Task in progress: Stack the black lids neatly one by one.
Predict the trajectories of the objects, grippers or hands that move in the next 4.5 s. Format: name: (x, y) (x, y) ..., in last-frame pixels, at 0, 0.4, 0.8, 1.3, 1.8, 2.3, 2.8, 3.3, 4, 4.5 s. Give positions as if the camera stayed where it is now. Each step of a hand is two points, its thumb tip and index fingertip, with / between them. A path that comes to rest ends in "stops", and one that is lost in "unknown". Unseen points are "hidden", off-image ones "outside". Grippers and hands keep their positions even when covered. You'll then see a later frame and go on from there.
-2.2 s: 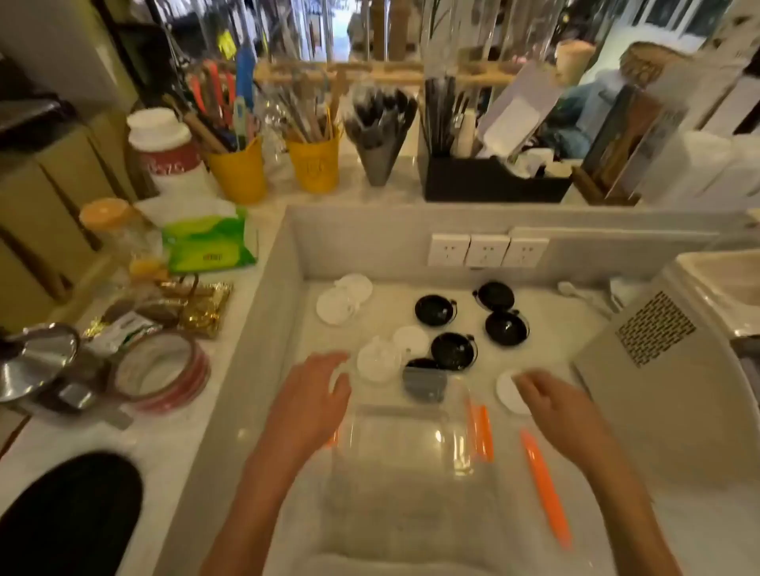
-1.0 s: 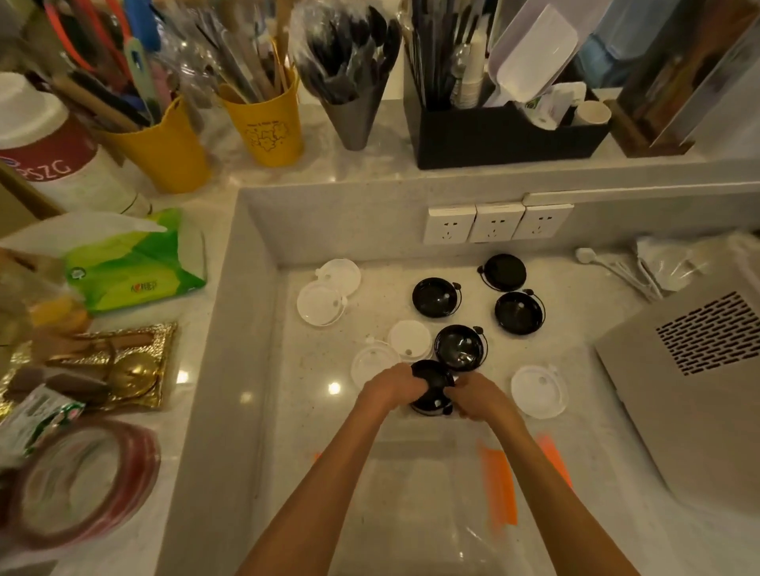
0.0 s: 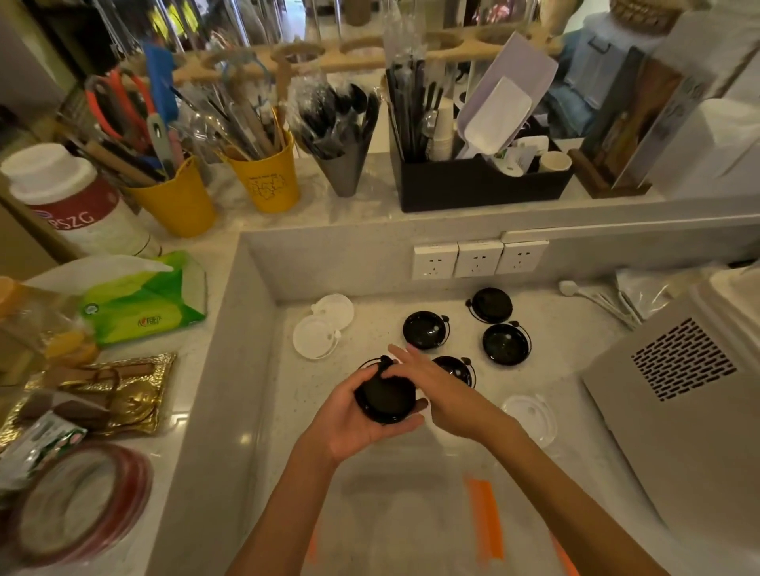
black cup lid: (386, 395) (368, 384) (380, 382) (376, 373) hidden hidden hidden hidden hidden hidden
black cup lid: (454, 372) (441, 380) (432, 367) (401, 384) (397, 374) (374, 370) (358, 373) hidden hidden hidden
black cup lid: (425, 329) (425, 329) (425, 329) (425, 329) (425, 329) (419, 326) (413, 317) (386, 365) (383, 380) (410, 385)
left hand: (391, 370)/(407, 369) (372, 372)/(383, 358) (380, 347)/(394, 354) (387, 349)/(398, 338) (369, 340)/(402, 336) (349, 333)/(380, 338) (333, 339)/(365, 343) (353, 340)/(396, 345) (346, 344)/(395, 353) (405, 349)/(421, 359)
right hand: (432, 401)/(383, 371) (429, 404)/(434, 360) (445, 361)/(439, 341) (391, 398)/(404, 353) (383, 383)/(394, 338) (404, 342)/(414, 306) (392, 325)/(412, 296) (366, 402)/(396, 341) (365, 418)/(379, 346) (386, 397)/(404, 359)

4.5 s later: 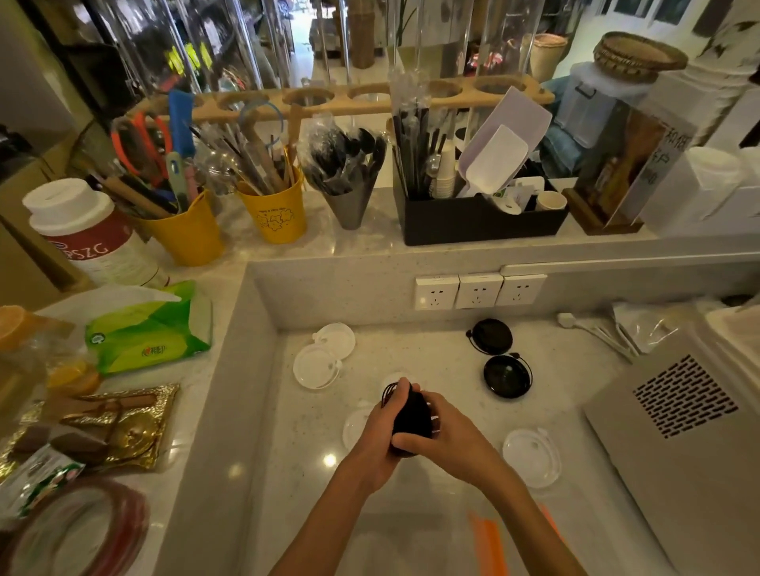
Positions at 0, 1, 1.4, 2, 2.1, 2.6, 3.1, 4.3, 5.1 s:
black cup lid: (412, 419) (398, 439) hidden hidden hidden hidden hidden hidden hidden
black cup lid: (507, 375) (419, 396) (410, 417) (408, 425) (405, 423) (400, 406) (386, 405) hidden hidden
black cup lid: (490, 336) (490, 336) (490, 336) (490, 336) (490, 336) (489, 335) (484, 340) (399, 426) (376, 457)
left hand: (408, 383)/(423, 392) (393, 379)/(424, 388) (406, 392)/(413, 384) (403, 389)/(414, 385) (408, 393)/(412, 384) (406, 378)/(402, 378) (389, 379)/(390, 378) (384, 402)/(394, 389) (353, 454)/(371, 444)
right hand: (389, 433)/(407, 392) (433, 427)/(419, 370) (401, 433)/(416, 382) (399, 454)/(405, 387) (395, 442)/(402, 386) (479, 353)/(494, 330) (487, 351)/(493, 329) (395, 439)/(406, 406) (374, 493)/(379, 446)

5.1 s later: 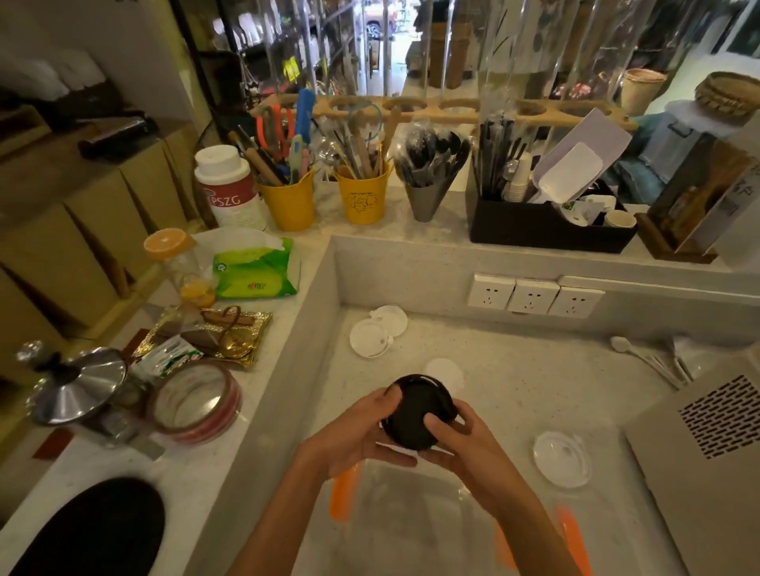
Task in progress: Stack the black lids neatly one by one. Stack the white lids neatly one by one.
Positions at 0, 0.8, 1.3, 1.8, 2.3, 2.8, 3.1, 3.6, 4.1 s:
black cup lid: (418, 412) (410, 503) (391, 510) (394, 514) (391, 503) stops
white cup lid: (370, 337) (370, 337) (370, 337) (370, 337) (370, 337) (366, 327) (368, 339) (388, 357) (356, 368)
left hand: (406, 388)/(419, 392) (368, 448)/(363, 430) (364, 461)/(367, 435) (365, 462)/(367, 438) (367, 443)/(366, 424) (362, 326)/(353, 323) (362, 332)/(368, 341) (377, 343)/(394, 344) (348, 349)/(369, 341)
right hand: (419, 423)/(425, 397) (426, 502)/(421, 486) (407, 505)/(400, 497) (402, 515)/(410, 489) (407, 489)/(406, 480) (385, 323)/(387, 318) (381, 329)/(383, 321) (407, 343)/(405, 339) (391, 323)/(390, 308)

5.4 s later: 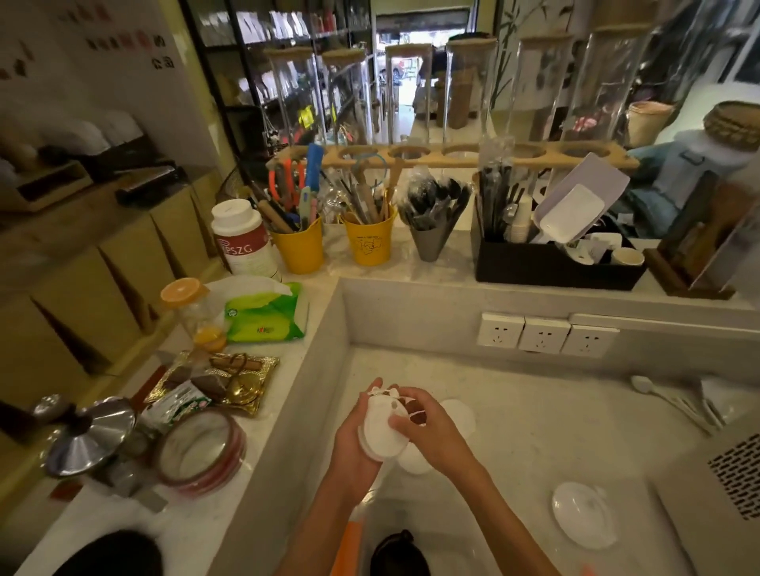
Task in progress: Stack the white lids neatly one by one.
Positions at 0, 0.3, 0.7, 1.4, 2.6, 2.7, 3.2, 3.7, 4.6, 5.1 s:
white cup lid: (385, 424) (382, 422) (389, 442) (363, 447) (331, 427) (338, 430) hidden hidden hidden hidden
white cup lid: (416, 456) (415, 455) (415, 454) (414, 451) (357, 436) (360, 438) (361, 441) (379, 443) (362, 439) (369, 438)
white cup lid: (457, 418) (457, 418) (457, 418) (457, 418) (457, 418) (457, 418) (457, 418) (457, 418) (447, 415) (419, 420)
left hand: (367, 394)/(385, 384) (371, 402)/(383, 379) (381, 399)/(408, 411) (353, 405)/(373, 409) (349, 423)/(352, 401) (357, 425)/(360, 402) (343, 405)/(362, 397) (375, 409)/(389, 401) (353, 407)/(372, 405) (356, 404)/(377, 404)
right hand: (391, 416)/(392, 391) (363, 438)/(383, 388) (386, 462)/(383, 406) (402, 428)/(409, 408) (377, 452)/(385, 421) (365, 452)/(376, 411) (348, 453)/(369, 411) (365, 453)/(388, 411) (429, 417)/(433, 391) (405, 406)/(426, 397)

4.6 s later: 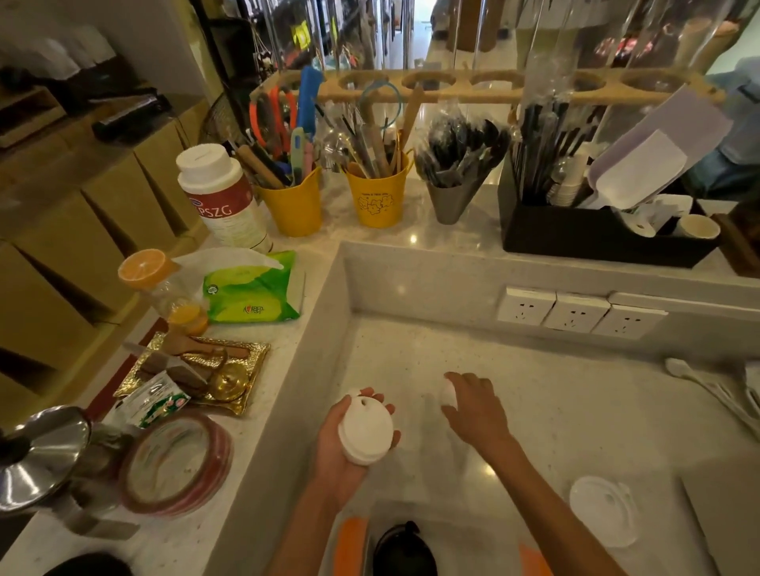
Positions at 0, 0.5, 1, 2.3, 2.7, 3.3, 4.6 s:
white cup lid: (458, 397) (429, 407) (388, 437) (390, 440) (419, 431) (456, 492) hidden
white cup lid: (603, 511) (603, 511) (603, 511) (603, 511) (603, 511) (603, 511) (415, 490)
left hand: (356, 397)/(378, 394) (360, 398)/(384, 395) (344, 406)/(394, 397) (384, 415)/(399, 398) (393, 424)/(409, 420) (462, 478)/(486, 477) (373, 441)/(436, 452)
right hand: (441, 403)/(446, 373) (416, 401)/(438, 384) (373, 437)/(401, 424) (381, 418)/(408, 433) (423, 448)/(425, 433) (478, 488)/(467, 467) (419, 554)/(441, 438)

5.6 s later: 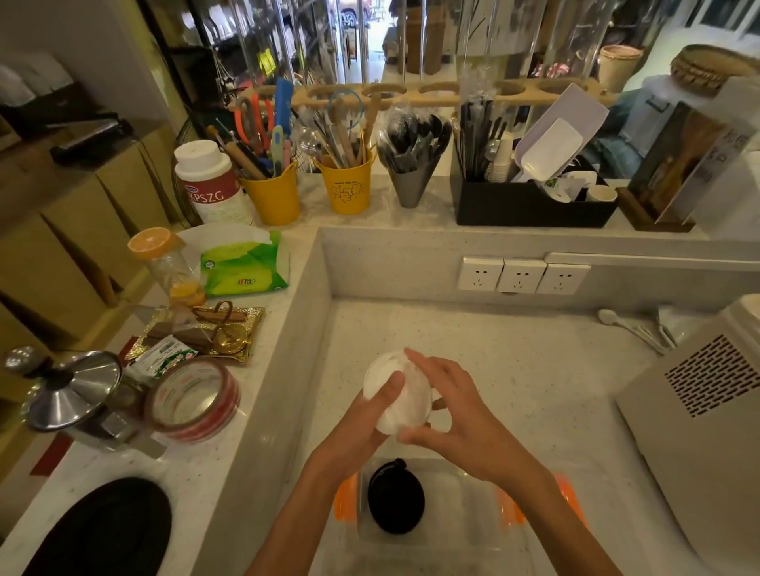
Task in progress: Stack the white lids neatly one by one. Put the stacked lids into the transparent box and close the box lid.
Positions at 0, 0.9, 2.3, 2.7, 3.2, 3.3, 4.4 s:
black cup lid: (395, 498) (395, 498) (395, 498) (395, 498) (404, 501) (401, 484) (408, 486)
white cup lid: (398, 393) (428, 433) (415, 457) (410, 462) (436, 478) (434, 480) (444, 503)
left hand: (409, 371)/(413, 360) (415, 411)/(415, 404) (405, 446)/(418, 437) (398, 431)/(415, 438) (404, 472)/(405, 454) (415, 491)/(404, 467) (404, 502)/(409, 460)
right hand: (396, 431)/(407, 350) (436, 407)/(434, 389) (399, 481)/(412, 412) (396, 496)/(402, 418) (419, 504)/(438, 445) (418, 504)/(436, 447) (433, 502)/(447, 469)

